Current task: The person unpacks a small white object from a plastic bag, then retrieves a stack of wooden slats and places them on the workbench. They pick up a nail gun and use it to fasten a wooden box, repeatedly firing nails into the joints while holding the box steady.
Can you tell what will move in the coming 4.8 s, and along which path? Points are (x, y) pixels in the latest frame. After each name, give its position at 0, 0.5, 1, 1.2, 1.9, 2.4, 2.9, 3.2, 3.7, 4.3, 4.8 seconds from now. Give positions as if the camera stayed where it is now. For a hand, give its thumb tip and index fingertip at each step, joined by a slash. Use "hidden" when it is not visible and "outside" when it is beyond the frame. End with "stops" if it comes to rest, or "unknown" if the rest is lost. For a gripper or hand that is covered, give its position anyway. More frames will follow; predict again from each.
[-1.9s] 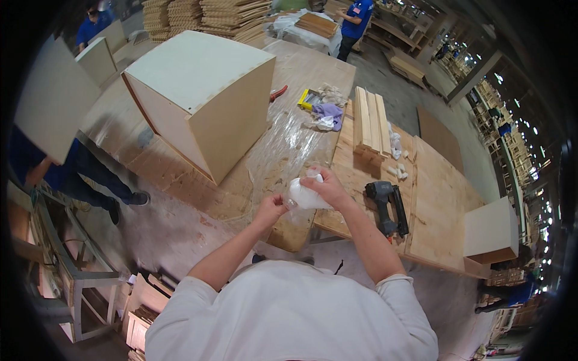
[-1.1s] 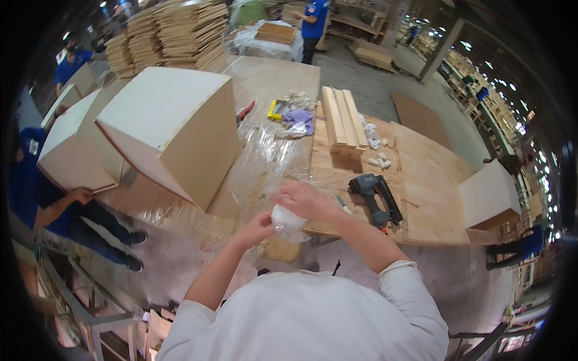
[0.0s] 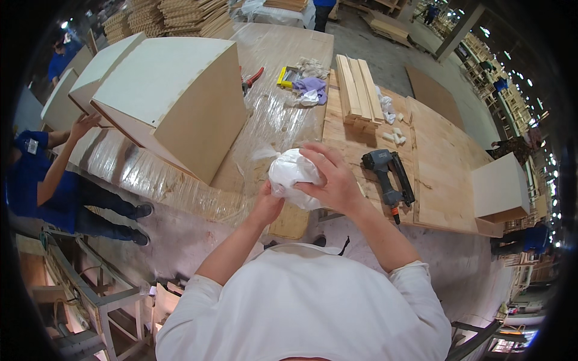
clear plastic bag: (298, 192) (302, 191) (303, 201) (305, 203) (305, 208) (304, 213) (304, 215) (300, 205) (295, 199) (294, 192) (291, 193)
white plastic glue pouch: (292, 171) (295, 173) (295, 180) (297, 182) (303, 184) (302, 185) (298, 183) (295, 172) (287, 177) stops
left hand: (285, 185)/(287, 167) (295, 189)/(296, 169) (302, 195)/(302, 174) (300, 194)/(302, 174) (306, 199)/(314, 175) (307, 203)/(314, 173) (304, 199)/(308, 172) (298, 192)/(303, 176) (294, 193)/(296, 181) (291, 192)/(294, 178) (293, 196)/(289, 177)
right hand: (303, 180)/(306, 151) (311, 176)/(310, 163) (287, 189)/(289, 167) (286, 178)/(288, 168) (296, 162)/(306, 168) (292, 164)/(309, 175) (280, 167)/(292, 174) (309, 125)/(291, 142) (301, 178)/(300, 175) (303, 175)/(296, 172) (294, 180)/(292, 176)

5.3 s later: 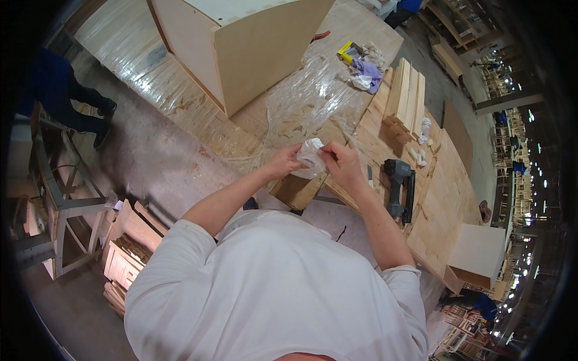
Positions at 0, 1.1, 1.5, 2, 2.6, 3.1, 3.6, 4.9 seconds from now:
clear plastic bag: (310, 165) (309, 168) (306, 173) (320, 172) (316, 177) (306, 169) (301, 167) (296, 174)
white plastic glue pouch: (312, 149) (307, 156) (306, 159) (324, 155) (322, 156) (310, 154) (307, 152) (295, 160)
left hand: (306, 167)/(314, 149) (308, 166)/(312, 156) (309, 166)/(314, 157) (324, 161)/(328, 152) (328, 166)/(328, 158) (312, 161)/(317, 159) (306, 157)/(314, 152) (297, 176)/(305, 154)
right hand: (323, 152)/(322, 151) (313, 148)/(319, 149) (305, 144)/(313, 148) (314, 132)/(320, 137) (313, 133)/(321, 139) (318, 153)/(314, 141) (320, 157)/(322, 149) (308, 162)/(312, 155)

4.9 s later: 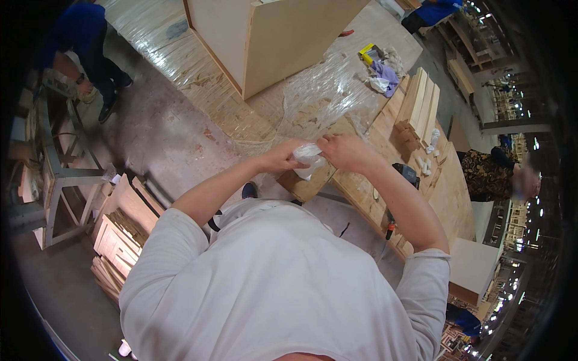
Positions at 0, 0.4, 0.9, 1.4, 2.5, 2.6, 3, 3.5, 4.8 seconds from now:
clear plastic bag: (307, 164) (304, 165) (306, 166) (334, 171) (346, 171) (349, 173) (357, 181) (356, 181) (382, 269)
white plastic glue pouch: (307, 151) (304, 149) (318, 143) (357, 147) (376, 146) (379, 146) (392, 155) (398, 157) (442, 324)
left hand: (307, 166)/(318, 145) (305, 160)/(314, 147) (324, 152)/(329, 155) (363, 154)/(357, 157) (376, 156)/(373, 156) (378, 155)/(377, 158) (381, 168)/(390, 180) (382, 170)/(397, 176) (397, 264)/(385, 261)
right hand: (321, 154)/(325, 148) (314, 155)/(319, 150) (331, 147)/(331, 138) (375, 141)/(373, 139) (401, 141)/(405, 143) (404, 140)/(407, 142) (418, 148)/(426, 149) (428, 147)/(437, 148) (427, 329)/(426, 322)

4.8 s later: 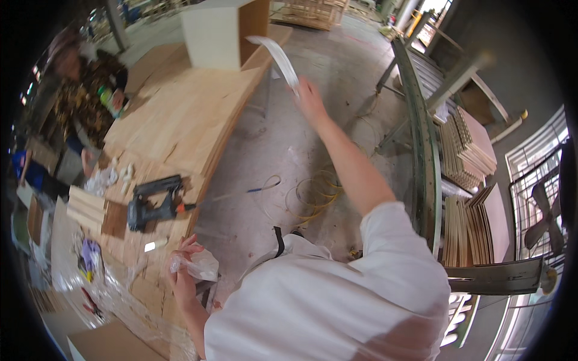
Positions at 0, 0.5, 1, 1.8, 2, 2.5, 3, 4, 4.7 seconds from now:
clear plastic bag: (199, 264) (275, 187) (294, 168) (214, 275) (196, 303) (159, 322) (153, 321) (157, 320) (160, 315)
white plastic glue pouch: (281, 60) (419, 190) hidden hidden hidden hidden hidden hidden hidden
left hand: (181, 259)/(193, 257) (253, 173)/(257, 180) (278, 160)/(280, 158) (201, 275)/(192, 262) (181, 305)/(173, 295) (148, 331)/(144, 323) (151, 335)/(144, 329) (153, 321)/(147, 320) (134, 334)/(135, 332)
right hand: (295, 83)/(286, 88) (417, 198)/(417, 200) (425, 222)/(423, 221) (208, 265)/(208, 267) (183, 295)/(183, 294) (150, 320)/(148, 316) (140, 307)/(137, 305) (146, 315)/(140, 316) (145, 320)/(153, 317)

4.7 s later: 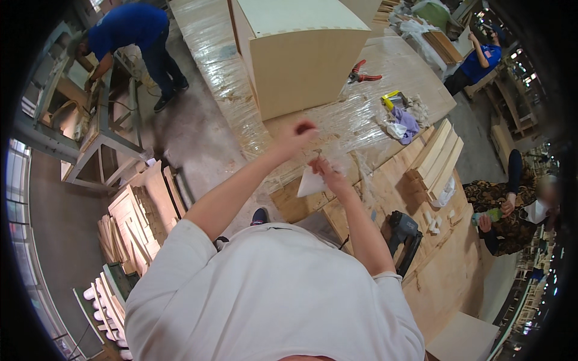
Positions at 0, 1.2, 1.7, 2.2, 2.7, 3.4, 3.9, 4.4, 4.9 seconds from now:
clear plastic bag: (312, 180) (334, 185) (332, 209) (306, 283) (277, 223) (463, 194) (368, 175) (315, 183) (305, 193)
left hand: (315, 136)/(316, 137) (349, 171)/(350, 176) (350, 177)/(350, 199) (290, 269)/(284, 253) (314, 204)/(293, 211) (431, 203)/(441, 217) (390, 154)/(393, 150) (320, 162)/(326, 162) (306, 169)/(310, 168)
right hand: (318, 156)/(315, 170) (350, 142)/(330, 138) (375, 191)/(350, 164) (337, 328)/(345, 307) (350, 213)/(359, 195) (428, 203)/(405, 218) (386, 155)/(388, 153) (325, 169)/(333, 159) (308, 179)/(312, 176)

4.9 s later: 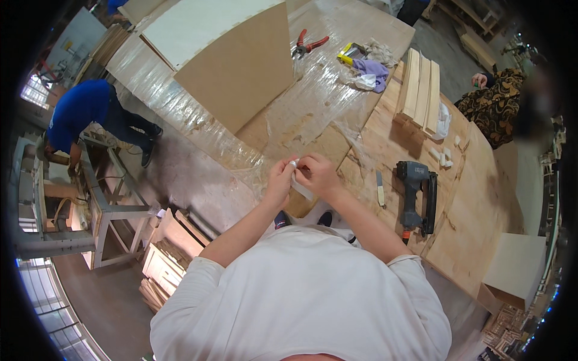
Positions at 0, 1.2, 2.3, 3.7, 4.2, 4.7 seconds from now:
clear plastic bag: (302, 185) (295, 180) (307, 188) (242, 227) (251, 195) (235, 224)
left hand: (293, 162)/(297, 159) (291, 158)/(296, 160) (316, 180)/(319, 171) (243, 236)/(255, 233) (239, 237)/(253, 244) (245, 235)/(251, 229)
right hand: (297, 171)/(301, 166) (298, 171)/(301, 164) (315, 169)/(315, 175) (238, 228)/(251, 251) (233, 241)/(249, 260) (238, 238)/(251, 254)

